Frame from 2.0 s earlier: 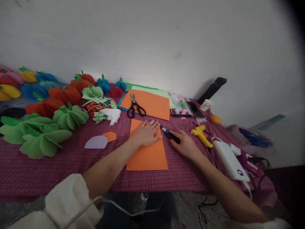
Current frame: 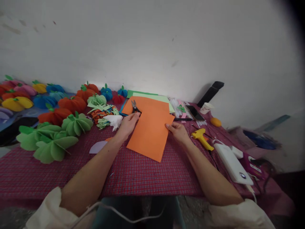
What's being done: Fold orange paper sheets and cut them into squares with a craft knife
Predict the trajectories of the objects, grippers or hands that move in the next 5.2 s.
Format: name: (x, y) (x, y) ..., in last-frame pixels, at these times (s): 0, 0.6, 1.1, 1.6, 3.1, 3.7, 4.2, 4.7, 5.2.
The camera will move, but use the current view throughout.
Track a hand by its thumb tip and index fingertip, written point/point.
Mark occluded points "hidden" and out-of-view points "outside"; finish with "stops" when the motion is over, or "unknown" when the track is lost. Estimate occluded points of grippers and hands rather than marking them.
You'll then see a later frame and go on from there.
orange paper sheets: (150, 135) (149, 137) (149, 138) (137, 115) (157, 127) (159, 136) (159, 136) (159, 137) (159, 141)
orange paper sheets: hidden hidden (166, 147) (170, 113) (160, 114) stops
left hand: (141, 115)/(143, 115) (143, 120)/(142, 114) (138, 119)/(138, 119) (117, 106)/(119, 108) (149, 124)/(150, 123) (145, 126)/(148, 124) (144, 127)/(146, 126) (143, 128)/(145, 127) (140, 127)/(144, 127)
right hand: (166, 125)/(166, 128) (164, 127)/(165, 130) (166, 126)/(165, 127) (175, 118)/(175, 117) (169, 126)/(166, 128) (172, 127)/(170, 125) (171, 126)/(169, 127) (172, 128)/(170, 128) (174, 127)/(170, 130)

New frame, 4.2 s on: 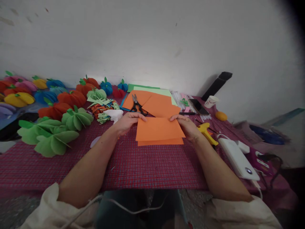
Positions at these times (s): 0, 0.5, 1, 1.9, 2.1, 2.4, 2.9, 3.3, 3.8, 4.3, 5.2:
orange paper sheets: (160, 130) (159, 131) (160, 135) (152, 146) (151, 146) (153, 143) (154, 144) (154, 145) (154, 146) (155, 146) (164, 140)
left hand: (144, 121)/(146, 120) (143, 121)/(145, 121) (139, 121)/(144, 120) (152, 132)/(150, 137) (152, 132)/(150, 137) (152, 127)/(151, 135) (153, 129)/(151, 136) (154, 131)/(150, 138) (155, 131)/(151, 138) (155, 132)/(153, 137) (155, 130)/(150, 136)
right hand: (173, 120)/(170, 120) (173, 121)/(171, 121) (176, 120)/(171, 124) (160, 130)/(157, 129) (160, 129)/(157, 132) (160, 127)/(158, 130) (161, 126)/(159, 130) (161, 125)/(160, 131) (160, 126)/(159, 133) (159, 126)/(160, 133) (167, 121)/(167, 125)

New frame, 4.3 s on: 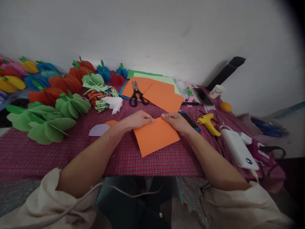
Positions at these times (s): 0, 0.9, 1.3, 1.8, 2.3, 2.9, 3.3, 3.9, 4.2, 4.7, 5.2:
orange paper sheets: (156, 135) (166, 129) (161, 126) (152, 135) (158, 129) (162, 120) (160, 113) (160, 113) (159, 113) (159, 114) (159, 116)
left hand: (157, 122)/(154, 127) (157, 120)/(152, 125) (152, 109)/(153, 117) (155, 119)/(153, 127) (153, 118)/(152, 122) (153, 111)/(152, 111) (159, 108)/(159, 105) (160, 115)/(160, 113) (159, 115)/(160, 113) (158, 110)/(158, 109) (159, 111)/(159, 110)
right hand: (162, 115)/(162, 123) (170, 110)/(170, 115) (168, 109)/(167, 113) (161, 115)/(159, 120) (165, 113)/(166, 116) (172, 108)/(169, 107) (170, 108)/(166, 109) (179, 105)/(175, 109) stops

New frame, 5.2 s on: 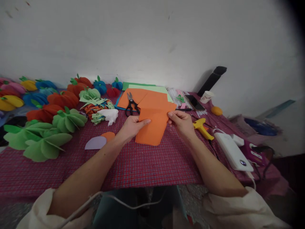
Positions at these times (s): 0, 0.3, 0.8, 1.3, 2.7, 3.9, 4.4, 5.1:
orange paper sheets: (152, 125) (153, 128) (153, 130) (146, 121) (145, 118) (153, 129) (156, 134) (152, 128)
left hand: (151, 120)/(152, 120) (152, 122)/(153, 122) (154, 125)/(154, 125) (145, 115)/(145, 114) (146, 117)/(146, 116) (150, 119)/(151, 120) (154, 123)/(153, 126) (149, 118)/(150, 120)
right hand: (169, 114)/(168, 116) (169, 114)/(170, 118) (168, 114)/(169, 120) (157, 124)/(161, 133) (157, 129)/(158, 136) (160, 121)/(158, 123) (166, 115)/(166, 119) (160, 120)/(158, 123)

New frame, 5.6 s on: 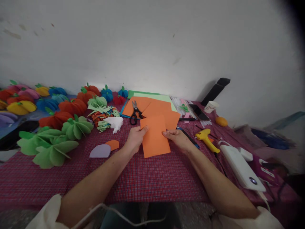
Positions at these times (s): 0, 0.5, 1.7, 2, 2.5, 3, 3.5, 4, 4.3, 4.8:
orange paper sheets: (155, 135) (157, 138) (156, 137) (166, 159) (159, 176) (153, 160) (153, 152) (158, 146) (157, 146) (150, 164)
left hand: (151, 126)/(151, 126) (154, 128)/(154, 129) (155, 130)/(154, 128) (141, 118)/(146, 124) (159, 157)/(153, 161) (152, 145)/(150, 150) (150, 140)/(150, 143) (146, 133)/(144, 139) (143, 131)/(137, 138) (155, 144)/(152, 149)
right hand: (163, 133)/(162, 137) (160, 138)/(156, 134) (165, 131)/(162, 133) (169, 146)/(167, 148) (161, 160)/(166, 163) (165, 145)/(166, 149) (162, 138)/(160, 140) (167, 135)/(164, 136) (168, 135)/(165, 136) (158, 146)/(154, 146)

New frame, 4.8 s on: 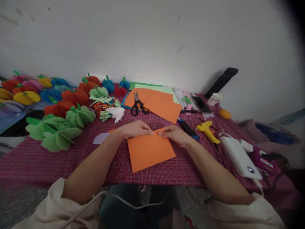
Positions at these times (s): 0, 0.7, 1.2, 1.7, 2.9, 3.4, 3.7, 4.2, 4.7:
orange paper sheets: (150, 151) (149, 156) (155, 149) (156, 138) (149, 159) (143, 157) (141, 160) (142, 157) (146, 149)
left hand: (155, 133)/(152, 138) (156, 138)/(152, 142) (154, 135)/(149, 139) (149, 124)/(144, 129) (155, 139)/(149, 143) (149, 140)/(146, 143) (148, 143)/(142, 146) (147, 141)/(142, 143) (149, 133)/(149, 136)
right hand: (158, 134)/(154, 135) (156, 137)/(157, 138) (161, 131)/(163, 133) (166, 126)/(168, 127) (157, 138)/(158, 141) (161, 131)/(162, 136) (157, 128)/(153, 126) (157, 128)/(155, 130) (199, 179)/(193, 179)

